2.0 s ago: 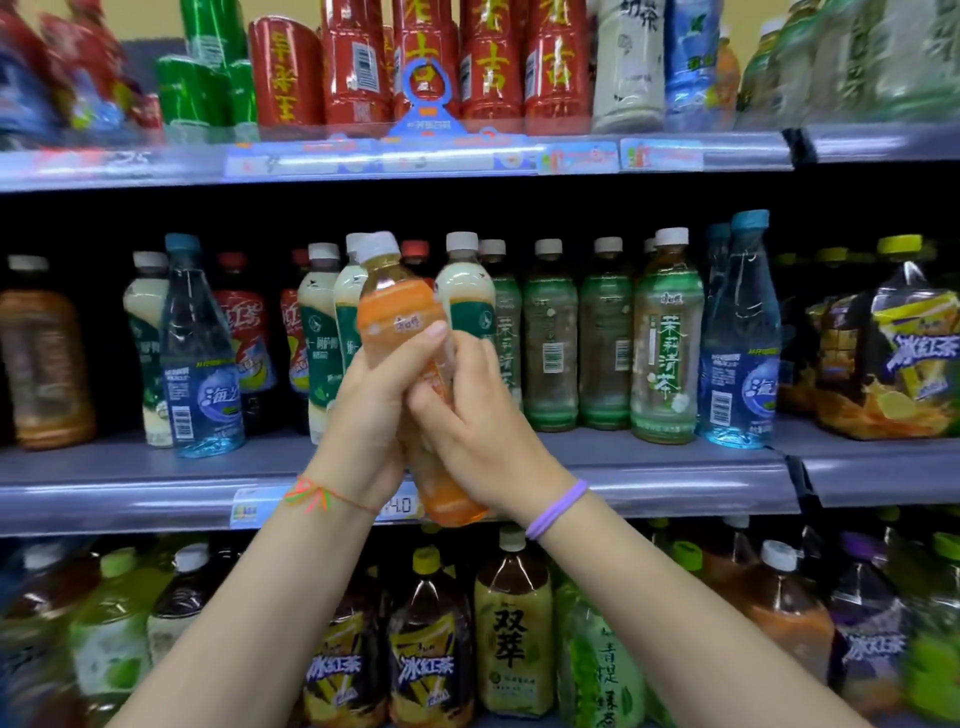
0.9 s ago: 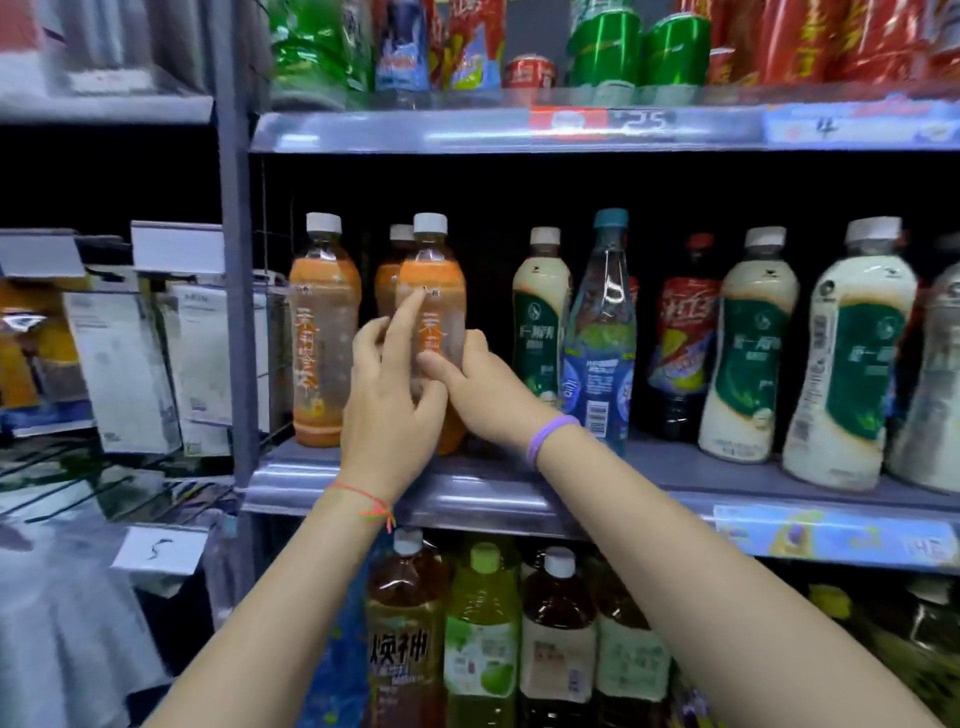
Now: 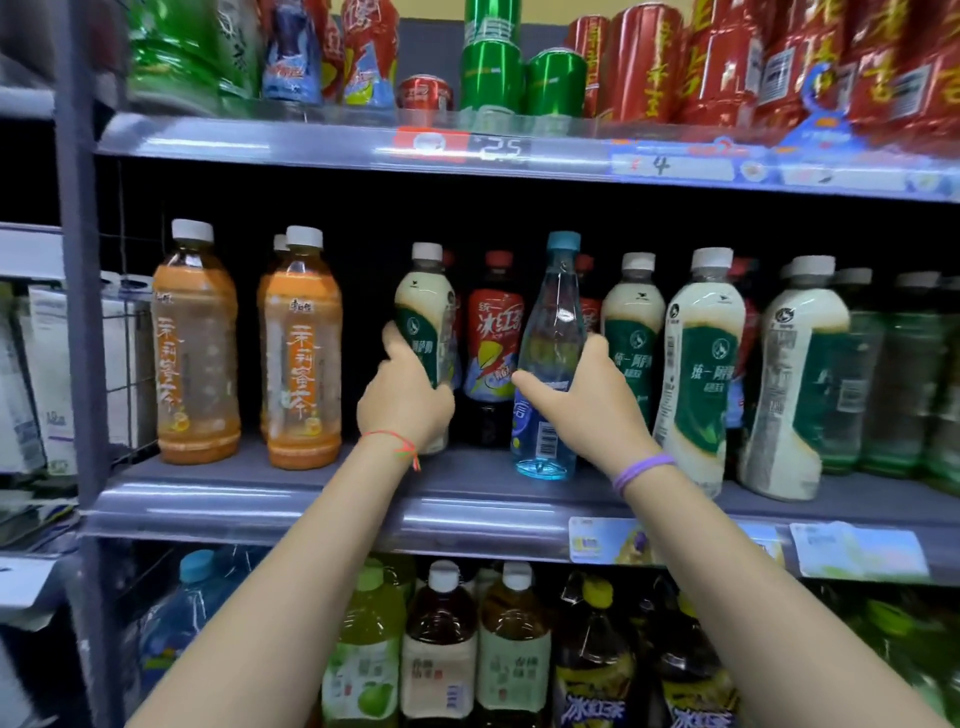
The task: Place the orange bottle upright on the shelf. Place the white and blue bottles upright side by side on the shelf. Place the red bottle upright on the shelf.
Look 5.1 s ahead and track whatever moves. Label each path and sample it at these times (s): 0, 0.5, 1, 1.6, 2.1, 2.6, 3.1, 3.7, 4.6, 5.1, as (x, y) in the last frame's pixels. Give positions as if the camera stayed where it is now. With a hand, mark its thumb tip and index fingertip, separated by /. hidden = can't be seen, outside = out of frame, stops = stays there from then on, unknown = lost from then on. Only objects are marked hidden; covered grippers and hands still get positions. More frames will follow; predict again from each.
white and green milk tea bottle: (425, 345) (396, 337) (503, 358) (545, 351) (632, 367) (686, 368) (639, 358) (610, 363) (709, 373) (774, 380)
white and green milk tea bottle: (701, 368) (701, 368) (701, 368) (724, 373) (795, 378) (820, 380) (839, 376) stops
white and green milk tea bottle: (795, 375) (795, 375) (795, 375) (795, 375) (864, 356) (890, 367) (898, 379) stops
clear blue drink bottle: (550, 357) (498, 353) (567, 363) (611, 362) (699, 368) (750, 376) (696, 365) stops
red iced tea bottle: (742, 345) (742, 345) (742, 345) (742, 345) (742, 345) (742, 345) (742, 345) (729, 358) (761, 322) (479, 353)
left hand: (439, 380)/(378, 320) (420, 379)/(359, 332) (550, 393)/(490, 352) (635, 406)/(513, 328) (713, 398)/(627, 365) (757, 413)/(704, 310) (714, 431)/(685, 311) (648, 409)/(552, 345) (641, 394)/(646, 399) (455, 342)/(450, 317)
right hand: (515, 370)/(567, 356) (474, 373)/(520, 350) (635, 347)/(676, 322) (696, 384)/(739, 381) (767, 404)/(880, 350) (809, 407)/(929, 337) (804, 404)/(801, 366) (702, 406)/(698, 363) (714, 331)/(764, 310) (449, 348)/(482, 346)

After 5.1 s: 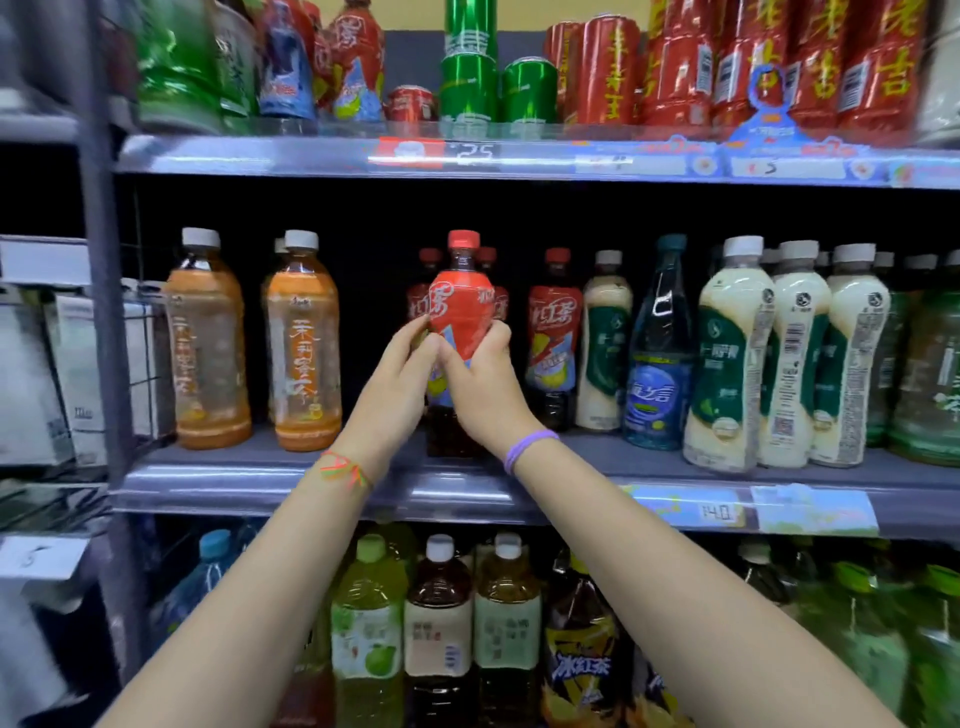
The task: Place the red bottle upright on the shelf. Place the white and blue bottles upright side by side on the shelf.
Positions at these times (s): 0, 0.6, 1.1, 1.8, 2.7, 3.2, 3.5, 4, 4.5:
white and green milk tea bottle: (730, 354) (730, 354) (730, 354) (730, 354) (726, 357) (551, 323) stops
white and green milk tea bottle: (795, 354) (795, 354) (795, 354) (795, 354) (795, 354) (795, 354) (787, 350) (721, 353) (610, 339)
clear blue drink bottle: (662, 345) (662, 345) (662, 345) (660, 337) (640, 343) (656, 321) (694, 323) stops
red iced tea bottle: (459, 342) (446, 350) (407, 337) (397, 346) stops
red iced tea bottle: (554, 339) (552, 338) (500, 343) (463, 347) stops
left hand: (433, 332)/(431, 310) (468, 363)/(442, 357) (431, 350)/(376, 317) (666, 355)/(632, 330) (667, 348)/(614, 339) (687, 335)/(656, 316) (738, 349)/(673, 328) (685, 328)/(647, 326) (638, 378)/(653, 324)
right hand: (429, 338)/(462, 335) (524, 341)/(567, 351) (488, 346)/(515, 374) (815, 375)/(826, 342) (699, 398)/(731, 412) (746, 357)/(760, 337) (766, 365)/(825, 332) (708, 373)/(734, 386) (687, 394)/(668, 364)

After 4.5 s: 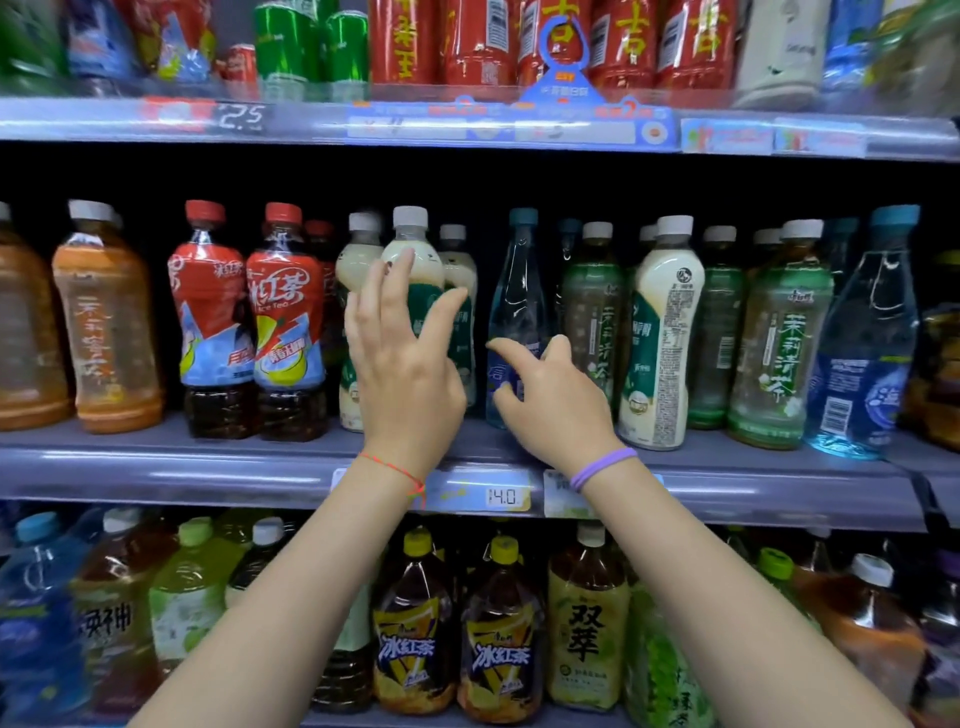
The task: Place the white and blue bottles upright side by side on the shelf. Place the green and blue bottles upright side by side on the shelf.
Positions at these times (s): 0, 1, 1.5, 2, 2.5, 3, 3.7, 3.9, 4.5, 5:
white and green milk tea bottle: (662, 333) (498, 328) (462, 315) stops
clear blue drink bottle: (519, 315) (519, 315) (519, 315) (552, 317) (519, 330) stops
clear blue drink bottle: (870, 336) (870, 336) (870, 336) (870, 336) (870, 336) (870, 336) (870, 335) (844, 338) (788, 338) (853, 336)
clear blue drink bottle: (837, 263) (837, 263) (837, 263) (837, 263) (837, 263) (837, 263) (837, 263) (837, 263) (819, 328) (894, 339)
green jasmine tea bottle: (782, 336) (782, 336) (782, 336) (782, 336) (782, 336) (776, 329) (701, 329) (685, 325) stops
left hand: (436, 356)/(455, 299) (425, 350)/(404, 279) (479, 379)/(400, 291) (445, 375)/(392, 294) (486, 380)/(475, 325) (671, 376)/(617, 321) (750, 375)/(679, 312) (751, 365)/(739, 300) (833, 387)/(736, 334) (910, 358)/(822, 297)
right hand: (508, 373)/(498, 342) (469, 358)/(512, 347) (513, 350)/(508, 296) (521, 345)/(541, 311) (544, 314)/(535, 326) (759, 364)/(832, 310) (829, 368)/(877, 367) (829, 360)/(833, 358) (800, 347)/(821, 336) (868, 384)/(897, 326)

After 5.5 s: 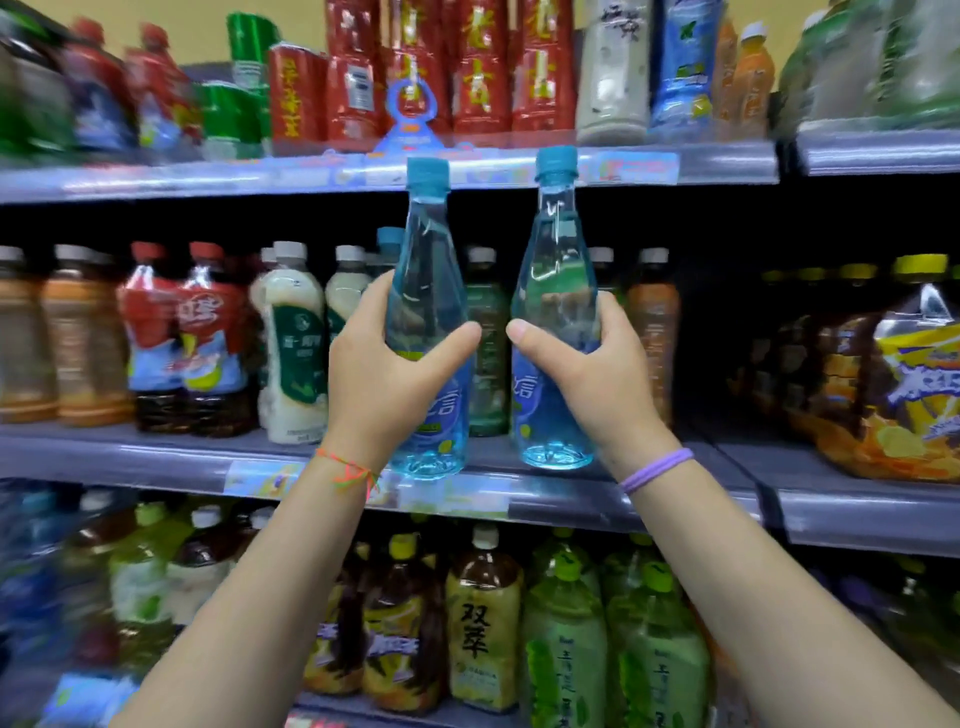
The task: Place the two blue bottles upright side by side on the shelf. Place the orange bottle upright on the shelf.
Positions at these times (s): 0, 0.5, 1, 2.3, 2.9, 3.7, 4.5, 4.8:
orange tea bottle: (654, 330) (654, 330) (654, 330) (656, 341) (444, 326) outside outside outside
clear blue drink bottle: (427, 323) (312, 327) (374, 341) stops
clear blue drink bottle: (554, 315) (417, 323) (434, 343) (435, 325) stops
green jasmine tea bottle: (525, 339) (525, 339) (525, 339) (557, 348) (625, 339) stops
left hand: (471, 325)/(438, 289) (343, 330)/(310, 291) (395, 331)/(344, 291) (593, 372)/(546, 360) (374, 315)/(406, 373) (8, 365)/outside outside (51, 347)/(36, 297)
right hand: (511, 330)/(541, 308) (370, 330)/(408, 313) (433, 336)/(471, 311) (623, 369)/(652, 332) (393, 323)/(429, 312) outside/(43, 308) outside/(36, 303) (98, 316)/(122, 295)

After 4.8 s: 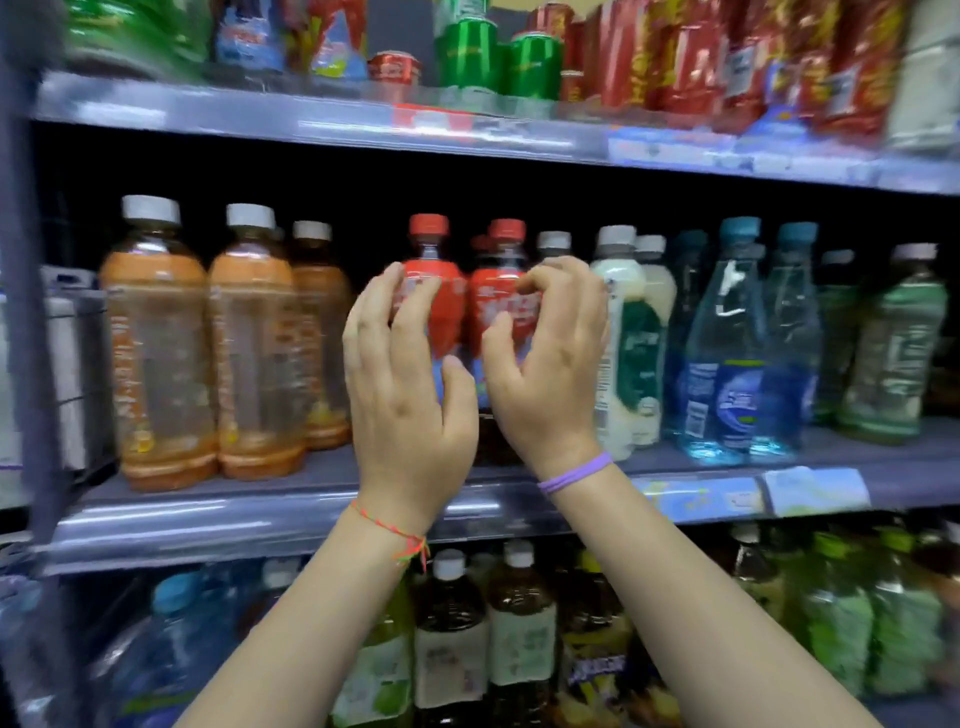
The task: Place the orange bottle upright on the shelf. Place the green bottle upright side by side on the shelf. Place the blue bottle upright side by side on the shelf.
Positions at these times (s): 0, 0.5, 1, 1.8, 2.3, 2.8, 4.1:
clear blue drink bottle: (789, 339) (789, 339) (789, 339) (789, 339) (789, 339) (795, 348) (828, 343)
green jasmine tea bottle: (897, 345) (897, 345) (927, 353) outside stops
green jasmine tea bottle: (910, 317) (910, 317) (910, 317) (853, 322) (918, 332) (913, 339) (913, 339)
green jasmine tea bottle: (857, 333) (857, 333) (857, 333) (897, 329) outside outside outside
left hand: (441, 359)/(424, 289) (885, 372)/(874, 333) (881, 342)/(812, 322) (873, 314)/(790, 341) (910, 348)/(871, 354) (834, 350)/(814, 272) (796, 338)/(763, 287)
right hand: (505, 317)/(521, 290) (904, 322)/(952, 294) (943, 339)/(921, 349) (928, 314)/(863, 333) outside (825, 348)/(811, 316) (838, 376)/(878, 327)

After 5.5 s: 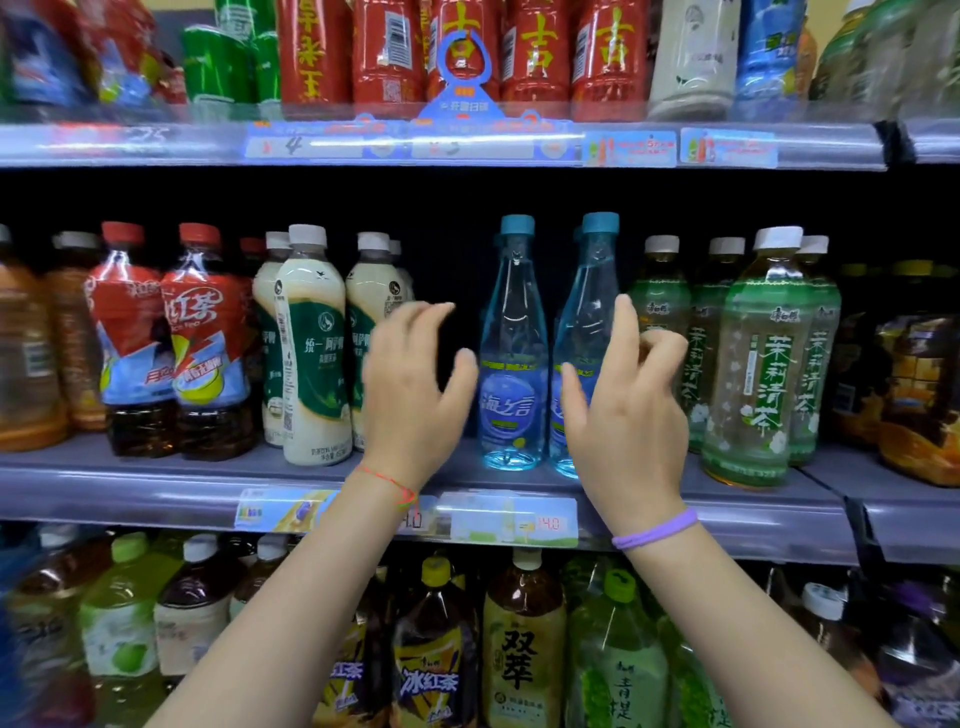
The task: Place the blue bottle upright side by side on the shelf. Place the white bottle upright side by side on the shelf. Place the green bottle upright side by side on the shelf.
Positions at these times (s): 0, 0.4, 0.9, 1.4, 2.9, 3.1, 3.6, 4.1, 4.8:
white and green milk tea bottle: (271, 338) (271, 338) (271, 338) (295, 304) hidden hidden hidden hidden hidden
white and green milk tea bottle: (312, 345) (303, 344) (313, 341) (342, 350) stops
white and green milk tea bottle: (374, 330) (369, 345) (407, 343) (385, 344) hidden hidden hidden hidden hidden
green jasmine tea bottle: (762, 357) (762, 357) (762, 357) (762, 357) (762, 357) (750, 355) (743, 352) (830, 356) (817, 357)
green jasmine tea bottle: (811, 348) (811, 348) (811, 348) (811, 348) (811, 348) (785, 338) (764, 338) (772, 333) (784, 324)
left hand: (451, 350)/(423, 299) (329, 362)/(278, 325) (323, 367)/(290, 327) (275, 286)/(313, 321) (766, 384)/(719, 329) (786, 381)/(707, 325) (784, 378)/(709, 346) (855, 381)/(817, 358) (730, 362)/(675, 307)
right hand: (568, 366)/(617, 316) (371, 385)/(401, 360) (378, 370)/(448, 345) (373, 345)/(404, 357) (834, 354)/(842, 330) (767, 372)/(799, 337) (748, 362)/(774, 353) (835, 364)/(813, 370) (801, 390)/(819, 367)

